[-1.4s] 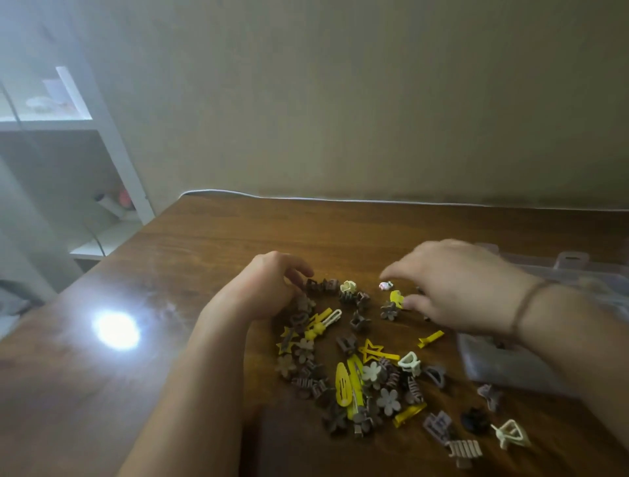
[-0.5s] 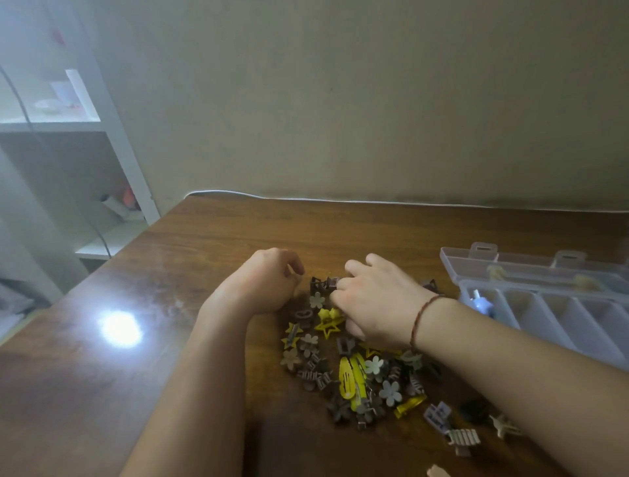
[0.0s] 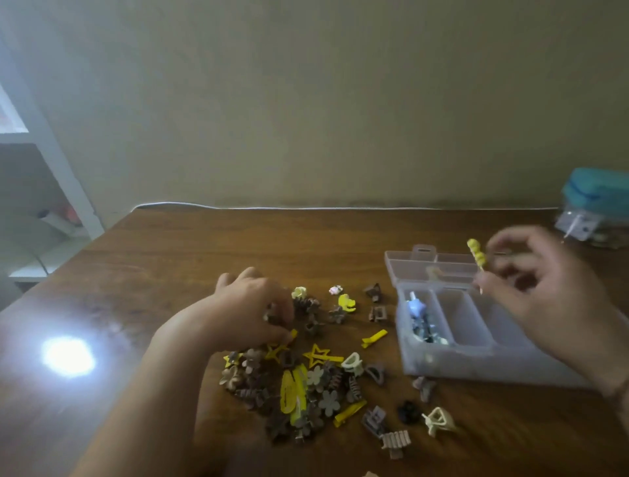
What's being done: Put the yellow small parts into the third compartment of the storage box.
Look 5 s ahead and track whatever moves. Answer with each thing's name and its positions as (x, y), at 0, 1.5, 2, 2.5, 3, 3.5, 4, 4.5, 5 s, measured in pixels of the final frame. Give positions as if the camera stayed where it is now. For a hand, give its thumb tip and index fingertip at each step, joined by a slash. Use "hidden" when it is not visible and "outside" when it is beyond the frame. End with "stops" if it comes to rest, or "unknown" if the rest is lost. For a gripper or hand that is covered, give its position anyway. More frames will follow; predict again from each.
yellow beaded hair clip: (478, 256) (449, 337) (449, 337) (449, 337) (449, 337) hidden hidden hidden hidden
yellow star hair clip: (279, 346) (479, 315) (450, 334) hidden hidden hidden hidden hidden hidden
yellow star hair clip: (321, 356) (321, 356) (321, 356) (328, 361) (344, 352) (346, 346) (423, 326) (453, 332) hidden
yellow bar hair clip: (374, 338) (374, 338) (374, 338) (374, 338) (374, 338) (374, 338) (376, 335) (379, 332) (424, 329)
left hand: (296, 329)/(293, 315) (432, 342)/(432, 331) (372, 318)/(387, 302) (317, 364)/(338, 349) (324, 348)/(328, 346) (347, 358)/(350, 341) (408, 338)/(416, 322) (373, 334)/(384, 328) (418, 329)/(426, 317)
right hand: (464, 282)/(476, 253) (469, 322)/(455, 309) (490, 305)/(474, 296) (469, 317)/(451, 306) (463, 324)/(447, 317) (436, 347)/(421, 339) (432, 341)/(419, 303) (469, 313)/(458, 299) (450, 329)/(431, 313)

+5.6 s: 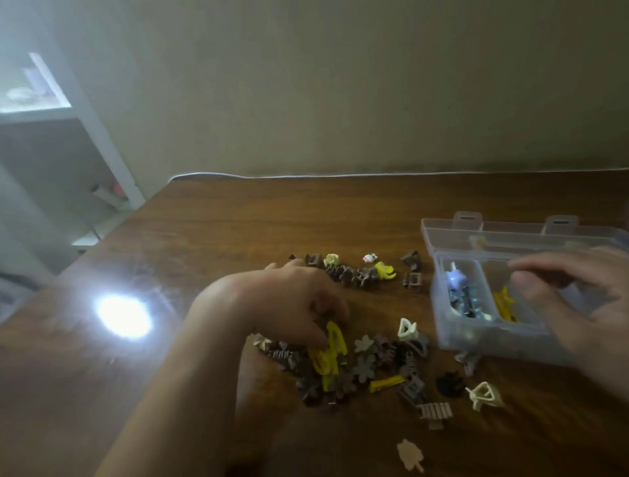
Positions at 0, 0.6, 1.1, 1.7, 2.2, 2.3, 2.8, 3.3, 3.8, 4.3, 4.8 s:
long yellow snap clip: (336, 338) (420, 288) (508, 308) hidden hidden hidden hidden hidden hidden hidden hidden
yellow oval hair clip: (318, 358) (318, 358) (333, 335) (466, 278) (530, 290) (513, 304) (509, 307) hidden hidden hidden hidden
yellow teardrop snap clip: (329, 372) (329, 372) (329, 372) (329, 372) (329, 372) (329, 372) (338, 366) (411, 291) (515, 299) (514, 305) hidden
yellow bar hair clip: (386, 383) (386, 383) (386, 383) (386, 383) (386, 383) (386, 383) (386, 383) (386, 383) (419, 355) (452, 327) (487, 299)
left hand: (328, 342)/(353, 317) (426, 299)/(419, 286) (335, 349)/(356, 322) (446, 288)/(453, 269) (370, 303)/(371, 297) (344, 333)/(355, 317) (340, 367)/(352, 340) (391, 300)/(387, 294) (425, 362)/(414, 353) (387, 322)/(378, 325) (489, 316)/(488, 275)
right hand: (524, 278)/(506, 271) (455, 336)/(441, 263) (510, 288)/(504, 274) (482, 313)/(473, 267) (532, 266)/(531, 260) (509, 292)/(500, 281) (514, 291)/(501, 276) (473, 332)/(457, 270) (509, 295)/(508, 290) (532, 279)/(515, 273) (519, 300)/(506, 286)

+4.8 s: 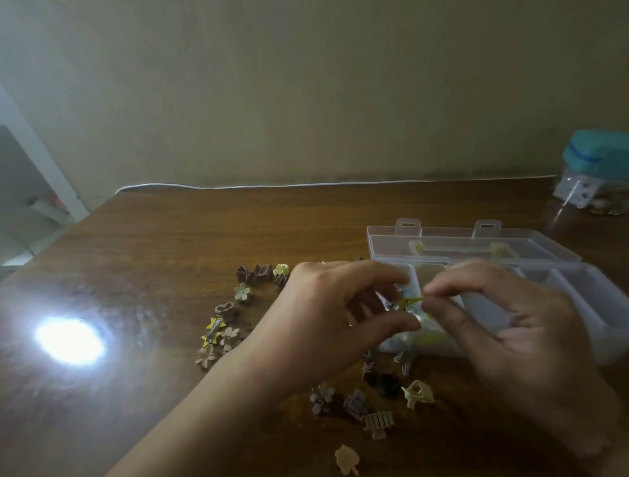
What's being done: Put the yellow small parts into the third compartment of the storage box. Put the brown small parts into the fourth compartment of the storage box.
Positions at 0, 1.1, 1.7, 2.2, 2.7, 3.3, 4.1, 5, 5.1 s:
clear plastic compartment box: (493, 295) (493, 295) (493, 295) (493, 295) (493, 295) (493, 295) (493, 295) (472, 294) (472, 293)
small yellow star clip: (213, 330) (213, 324) (417, 284) hidden hidden hidden hidden hidden hidden
tiny pink and white clip: (319, 266) (319, 266) (319, 266) (322, 264) (331, 247) hidden hidden hidden hidden
small yellow claw clip: (333, 278) (333, 278) (333, 278) (333, 278) (333, 278) (355, 254) (432, 276) hidden hidden
left hand: (410, 318)/(409, 279) (212, 333)/(216, 318) (422, 316)/(419, 241) (308, 261)/(338, 258) (330, 244)/(337, 239) (375, 244)/(387, 239) (433, 275)/(428, 287) (347, 315)/(353, 263) (361, 320)/(366, 256)
right hand: (430, 301)/(420, 289) (442, 286)/(427, 282) (431, 294)/(419, 276) (437, 297)/(422, 281) (445, 287)/(430, 274) (466, 276)/(447, 258) (467, 271)/(458, 253) (510, 271)/(522, 248) (512, 275)/(523, 255)

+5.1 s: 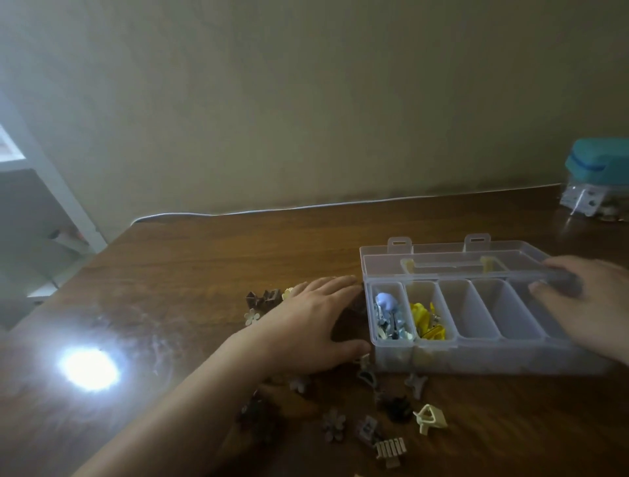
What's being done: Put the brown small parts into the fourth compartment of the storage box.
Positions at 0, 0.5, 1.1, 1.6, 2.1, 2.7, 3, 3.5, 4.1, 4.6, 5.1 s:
clear plastic compartment box: (482, 310) (485, 311) (476, 311) (431, 304) stops
cream claw clip: (430, 418) (430, 418) (430, 418) (430, 418) (428, 357) (409, 341) (409, 341) hidden hidden hidden hidden
black claw clip: (398, 409) (398, 409) (398, 409) (398, 409) (398, 409) (398, 409) (408, 371) (424, 304) hidden hidden hidden
taupe curved claw clip: (416, 385) (416, 385) (416, 385) (416, 385) (416, 385) (416, 385) (416, 385) (416, 385) (416, 385) (434, 312) hidden
left hand: (369, 342)/(371, 277) (369, 337)/(375, 299) (344, 337)/(347, 328) (309, 362)/(316, 354) (315, 347)/(319, 324) (327, 353)/(329, 339) (306, 366)/(319, 360) (317, 379)/(317, 385) (319, 377)/(328, 376) (326, 391)/(334, 372) (353, 383)/(360, 317)
right hand: (520, 291)/(531, 269) (514, 282)/(530, 264) (523, 288)/(533, 272) (448, 298)/(456, 288) (426, 370)/(399, 337) (423, 330)/(416, 324) (411, 462)/(394, 437) (424, 316)/(413, 300) (418, 410)/(389, 386) (428, 340)/(425, 320) (381, 363)/(369, 310)

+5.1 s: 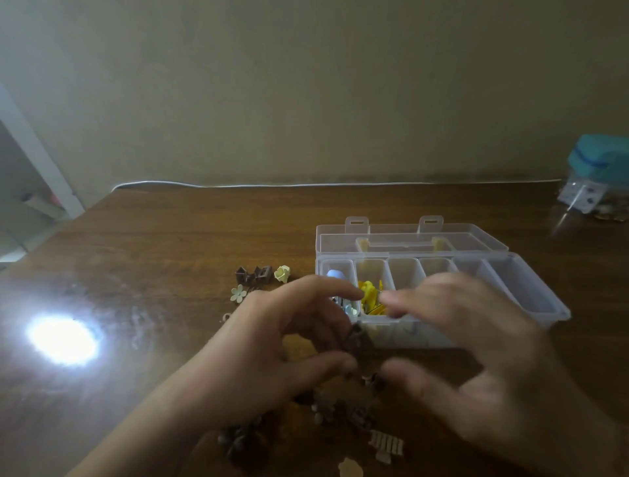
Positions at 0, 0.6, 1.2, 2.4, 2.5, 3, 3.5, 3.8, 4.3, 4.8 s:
small brown claw clip: (371, 381) (434, 356) (425, 348) hidden hidden hidden hidden hidden hidden hidden
brown D-shaped claw clip: (348, 361) (348, 361) (348, 361) (348, 358) (348, 358) (393, 340) hidden hidden hidden hidden
beige ribbed claw clip: (386, 444) (386, 444) (386, 444) (386, 444) (386, 444) (386, 444) (386, 444) (387, 441) (423, 273) hidden
brown square claw clip: (360, 415) (360, 415) (360, 415) (360, 415) (360, 415) (360, 415) (357, 404) (355, 397) (352, 386) (378, 328)
left hand: (352, 364)/(364, 296) (341, 396)/(350, 373) (358, 400)/(357, 380) (369, 352)/(346, 337) (369, 354)/(340, 339) (388, 340)/(389, 334) (405, 470)/(418, 404) (364, 419)/(375, 409) (371, 391)/(386, 380) (369, 348)/(366, 292)
right hand: (385, 345)/(374, 289) (445, 364)/(422, 342) (416, 383)/(409, 342) (419, 296)/(410, 279) (420, 297)/(410, 274) (390, 346)/(380, 308) (421, 305)/(414, 277) outside/(390, 431) (424, 290)/(428, 280) (381, 354)/(380, 315)

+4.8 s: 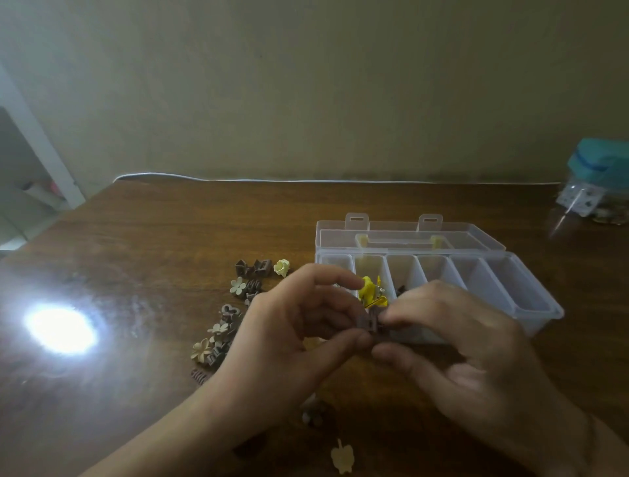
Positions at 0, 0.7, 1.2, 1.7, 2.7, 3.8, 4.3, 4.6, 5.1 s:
clear plastic compartment box: (430, 285) (430, 285) (430, 285) (430, 285) (430, 285) (430, 285) (413, 273) (390, 278) (369, 281)
brown flower claw clip: (314, 413) (314, 413) (326, 392) (336, 374) hidden hidden hidden hidden hidden
flat beige ice-cream-shaped clip: (342, 457) (342, 457) (384, 351) (414, 275) hidden hidden hidden hidden hidden
white triangular claw clip: hidden hidden hidden hidden (274, 369) (291, 393) (445, 266) (398, 298) hidden
dark brown claw clip: hidden hidden hidden hidden (298, 375) hidden (473, 266) (470, 258) (390, 295)
left hand: (365, 340)/(364, 285) (284, 370)/(329, 367) (323, 427)/(332, 397) (348, 397)/(368, 377) (250, 286)/(260, 265) (266, 261)/(283, 244) (317, 303)/(326, 301) (281, 305)/(294, 299) (218, 265)/(239, 266)
right hand: (377, 346)/(377, 307) (426, 285)/(422, 263) (332, 439)/(338, 445) (422, 274)/(419, 264) (428, 280)/(425, 266) (293, 408)/(287, 395) (448, 290)/(444, 282) (448, 271)/(433, 254) (391, 293)/(386, 287)

